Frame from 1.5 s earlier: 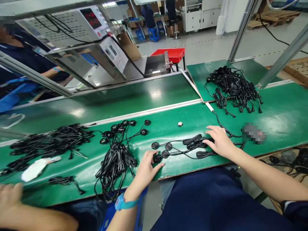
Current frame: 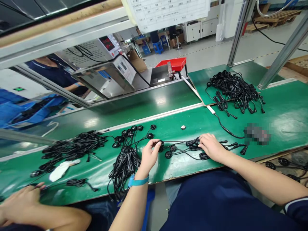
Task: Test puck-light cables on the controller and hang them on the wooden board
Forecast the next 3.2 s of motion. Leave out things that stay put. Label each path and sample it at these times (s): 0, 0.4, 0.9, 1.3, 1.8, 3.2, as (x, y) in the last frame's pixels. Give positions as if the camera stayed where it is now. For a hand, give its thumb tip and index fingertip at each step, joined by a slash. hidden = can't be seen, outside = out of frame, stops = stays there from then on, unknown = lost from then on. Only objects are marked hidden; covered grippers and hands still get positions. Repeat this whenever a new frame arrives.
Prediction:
black puck-light cable: (191, 142) (190, 142) (192, 142) (191, 131) (194, 128) (194, 128)
black puck-light cable: (194, 148) (194, 148) (194, 148) (194, 148) (195, 143) (197, 133)
left hand: (160, 142)/(160, 142) (162, 139)/(162, 140) (162, 139)/(162, 140) (165, 133)/(164, 135) (159, 152)/(160, 144) (173, 150)/(172, 146)
right hand: (200, 144)/(201, 145) (200, 147)/(201, 145) (203, 149)/(205, 148) (198, 126)/(199, 127) (199, 144)/(196, 142) (206, 147)/(203, 144)

